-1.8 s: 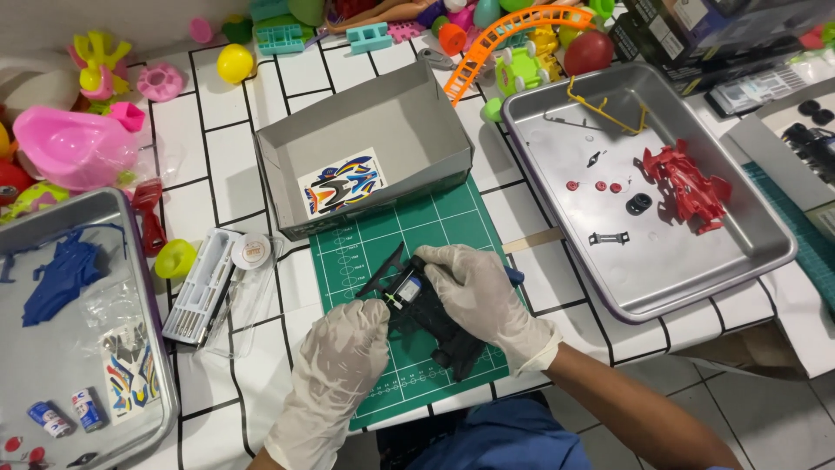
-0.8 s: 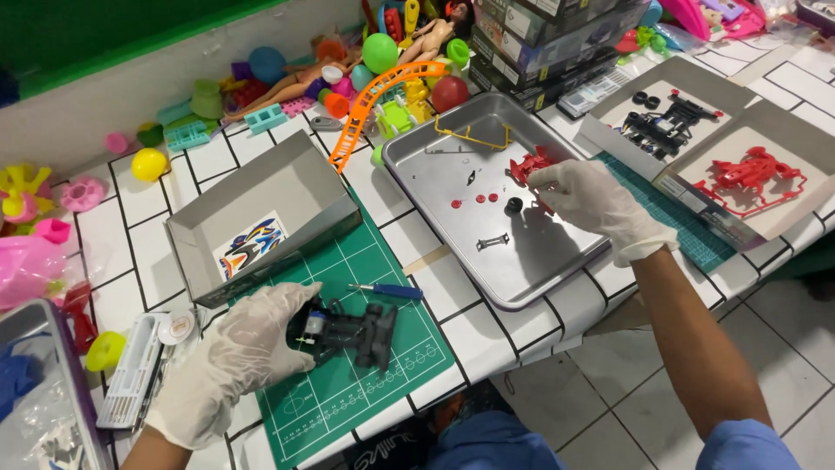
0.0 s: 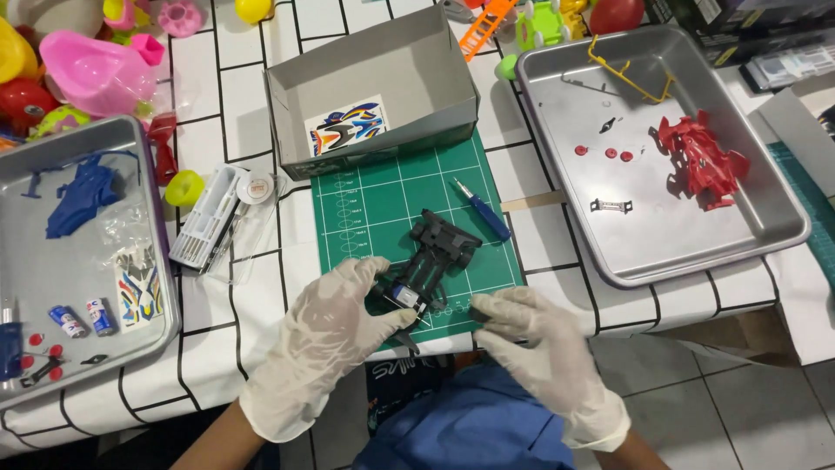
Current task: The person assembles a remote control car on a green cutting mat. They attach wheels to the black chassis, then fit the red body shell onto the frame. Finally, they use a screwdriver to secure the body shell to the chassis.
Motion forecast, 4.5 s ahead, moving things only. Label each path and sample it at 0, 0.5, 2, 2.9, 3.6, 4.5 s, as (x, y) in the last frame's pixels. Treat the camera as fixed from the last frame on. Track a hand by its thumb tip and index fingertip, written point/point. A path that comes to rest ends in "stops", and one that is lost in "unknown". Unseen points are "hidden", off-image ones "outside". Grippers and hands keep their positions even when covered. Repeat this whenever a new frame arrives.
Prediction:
black car chassis: (427, 268) (415, 257) (371, 258) (366, 256) (360, 257) (360, 260)
black wheel: (568, 233) (467, 302) (443, 245) (428, 231) (422, 239) (419, 239)
left hand: (411, 311)/(384, 262) (425, 295)/(392, 263) (422, 293)/(399, 248) (324, 281)/(404, 282) (411, 280)/(389, 242) (414, 287)/(380, 262)
right hand: (476, 339)/(472, 299) (468, 318)/(465, 295) (444, 261)/(443, 237) (405, 298)/(421, 220) (404, 299)/(420, 223) (403, 301)/(414, 226)

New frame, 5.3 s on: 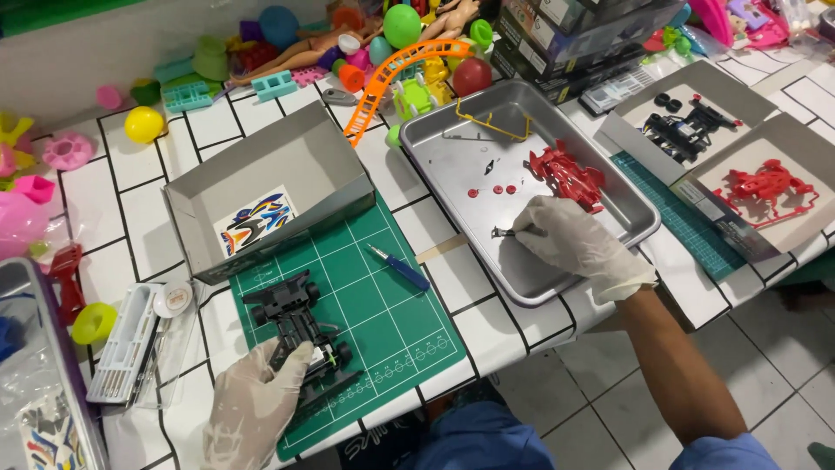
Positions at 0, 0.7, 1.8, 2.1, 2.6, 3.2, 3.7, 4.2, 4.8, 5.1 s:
black car chassis: (300, 333) (334, 333) (326, 347) (328, 345) (325, 349) (323, 346) (296, 345) (282, 361) (289, 351) (287, 352)
black wheel: (343, 354) (372, 368) hidden hidden (373, 361) (372, 353) hidden hidden hidden hidden
red car body shell: (568, 176) (568, 176) (568, 176) (568, 176) (568, 176) (563, 165) (350, 326) (309, 352) stops
left hand: (306, 341)/(274, 347) (342, 359)/(317, 331) (328, 341)/(321, 328) (325, 349)/(322, 342) (321, 346)/(304, 330) (315, 343)/(283, 321) (305, 348)/(262, 304) (279, 370)/(251, 315) (290, 357)/(254, 308) (295, 356)/(262, 310)
right hand: (518, 235)/(519, 230) (422, 298)/(422, 293) (337, 344)/(328, 336) (344, 355)/(349, 319) (378, 318)/(372, 296) (579, 181)/(584, 192) (391, 327)/(369, 297) (347, 393)/(329, 333) (345, 406)/(323, 327) (340, 397)/(312, 342)

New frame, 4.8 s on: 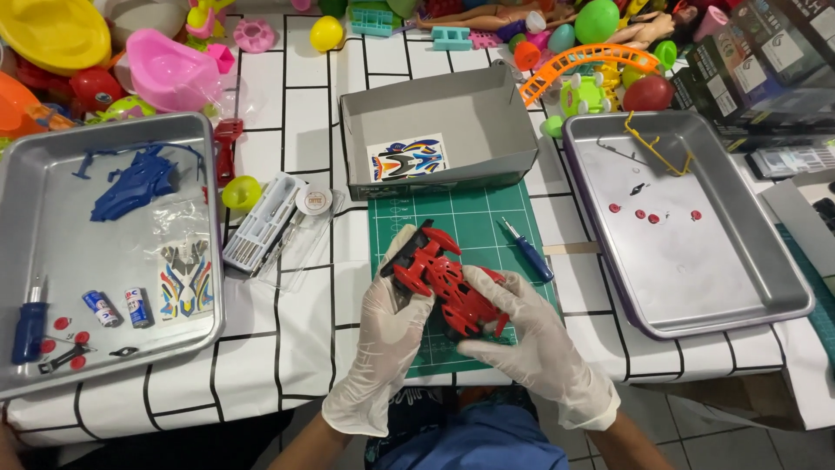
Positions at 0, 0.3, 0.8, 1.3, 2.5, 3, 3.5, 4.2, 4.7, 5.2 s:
black car chassis: (429, 281) (430, 281) (436, 285) (435, 289) (457, 321) (448, 320) (445, 311) (481, 278) (553, 279) (491, 284)
black wheel: hidden hidden hidden hidden hidden hidden hidden hidden (533, 257) (462, 255)
red car body shell: (449, 283) (448, 283) (454, 286) (449, 287) (452, 294) (445, 295) (439, 285) (486, 274) (545, 303) (495, 299)
left hand: (433, 286)/(409, 230) (435, 287)/(414, 235) (437, 290)/(420, 245) (430, 293)/(429, 270) (440, 273)/(426, 264) (430, 276)/(411, 261) (456, 288)/(414, 261) (478, 299)/(427, 247) (557, 327)/(543, 255) (513, 307)/(498, 283)
right hand: (463, 351)/(468, 271) (460, 341)/(465, 280) (465, 336)/(480, 277) (456, 335)/(471, 279) (499, 348)/(485, 305) (484, 334)/(477, 316) (485, 338)/(469, 327) (540, 315)/(524, 264) (573, 298)/(540, 221) (656, 185)/(650, 173)

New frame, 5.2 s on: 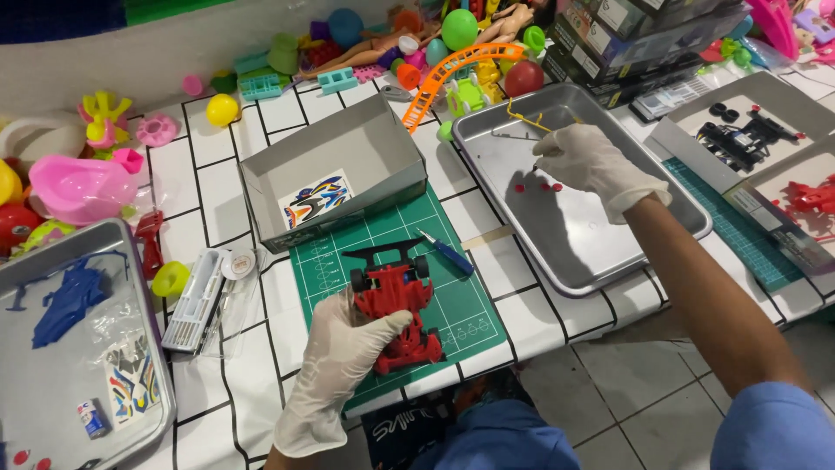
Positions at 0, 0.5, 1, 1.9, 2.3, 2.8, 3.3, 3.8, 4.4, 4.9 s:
black car chassis: (393, 298) (394, 310) (406, 318) (433, 339) (444, 333) (441, 334) (432, 329) (420, 342) (423, 356) (424, 364)
black wheel: (359, 279) (360, 298) (371, 322) hidden hidden hidden hidden hidden hidden hidden
red car body shell: (397, 311) (400, 325) (410, 339) (446, 365) (441, 374) (440, 376) (429, 375) (439, 368) (451, 360) (456, 369)
small black body clip: (536, 164) (527, 166) (507, 246) hidden hidden hidden hidden hidden hidden hidden
left hand: (413, 313)/(405, 294) (410, 327)/(406, 306) (423, 350)/(414, 325) (407, 363)/(404, 320) (419, 353)/(414, 319) (410, 355)/(412, 320) (424, 357)/(404, 316) (429, 343)/(414, 310) (424, 345)/(416, 315) (418, 355)/(415, 328)
right hand: (537, 161)/(532, 151) (532, 166)/(530, 163) (510, 254)/(505, 226) (467, 340)/(463, 326) (464, 330)/(462, 325) (461, 329)/(460, 327) (456, 333)/(455, 320) (439, 329)/(450, 333) (450, 355)/(471, 343) (442, 374)/(476, 354)

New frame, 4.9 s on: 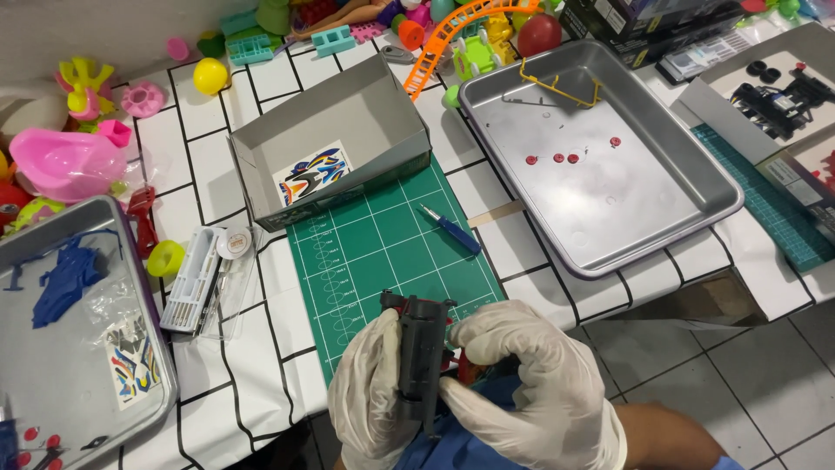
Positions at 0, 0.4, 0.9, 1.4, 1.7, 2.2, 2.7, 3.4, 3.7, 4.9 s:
black car chassis: (421, 359) (432, 363) (431, 357) (436, 361) (435, 362) (427, 364) (432, 367) (363, 291) (358, 280) (356, 279)
red car body shell: (457, 364) (463, 384) (464, 385) (465, 386) (463, 385) (459, 383) (461, 385) (371, 304) (368, 290) (363, 288)
left hand: (415, 349)/(412, 321) (402, 355)/(403, 329) (409, 349)/(400, 323) (412, 353)/(407, 329) (423, 356)/(414, 327) (423, 353)/(413, 321) (432, 358)/(417, 325) (372, 292)/(367, 275) (366, 275)/(353, 268) (366, 283)/(356, 264)
right hand: (439, 377)/(477, 357) (457, 364)/(496, 366) (462, 361)/(488, 357) (475, 355)/(485, 369) (466, 354)/(486, 369) (467, 354)/(496, 369) (472, 359)/(504, 377) (578, 168)/(563, 149) (575, 173)/(561, 150) (590, 162)/(578, 149)

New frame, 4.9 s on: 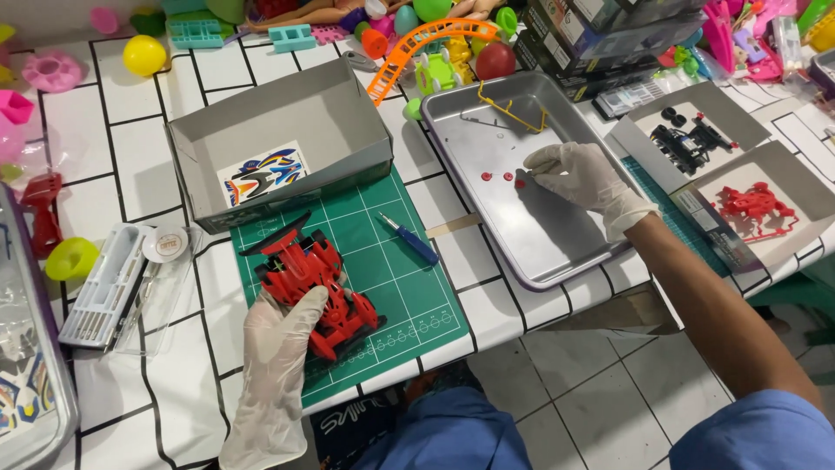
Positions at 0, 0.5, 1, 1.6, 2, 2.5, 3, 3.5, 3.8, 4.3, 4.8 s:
black car chassis: (309, 282) (301, 283) (290, 278) (279, 280) (263, 359) (287, 392) (292, 328) (292, 308) (296, 301) (295, 302) (289, 312)
black wheel: (264, 273) (253, 278) (242, 275) (230, 283) (195, 403) (222, 448) (235, 351) (238, 324) (244, 317) (244, 319) (241, 336)
red car body shell: (317, 292) (309, 292) (300, 285) (290, 286) (274, 373) (302, 406) (299, 336) (301, 312) (305, 306) (303, 309) (297, 315)
small red roller: (519, 184) (506, 181) (489, 192) (400, 283) (334, 344) (353, 344) (362, 324) (382, 296) (390, 294) (396, 287) (386, 278)
left hand: (321, 287)/(309, 266) (329, 299)/(300, 259) (322, 292)/(291, 264) (310, 291)/(281, 260) (315, 371)/(265, 334) (344, 399)/(284, 368) (322, 345)/(286, 307) (322, 322)/(271, 289) (331, 317)/(277, 282) (338, 319)/(284, 279) (336, 322)/(301, 304)
right hand: (538, 179)/(528, 166) (522, 190)/(512, 177) (520, 192)/(510, 174) (496, 260)/(498, 232) (387, 348)/(394, 335) (395, 353)/(404, 344) (398, 335)/(398, 318) (528, 185)/(518, 154) (496, 180)/(483, 158) (591, 135)/(608, 97) (414, 306)/(422, 280)

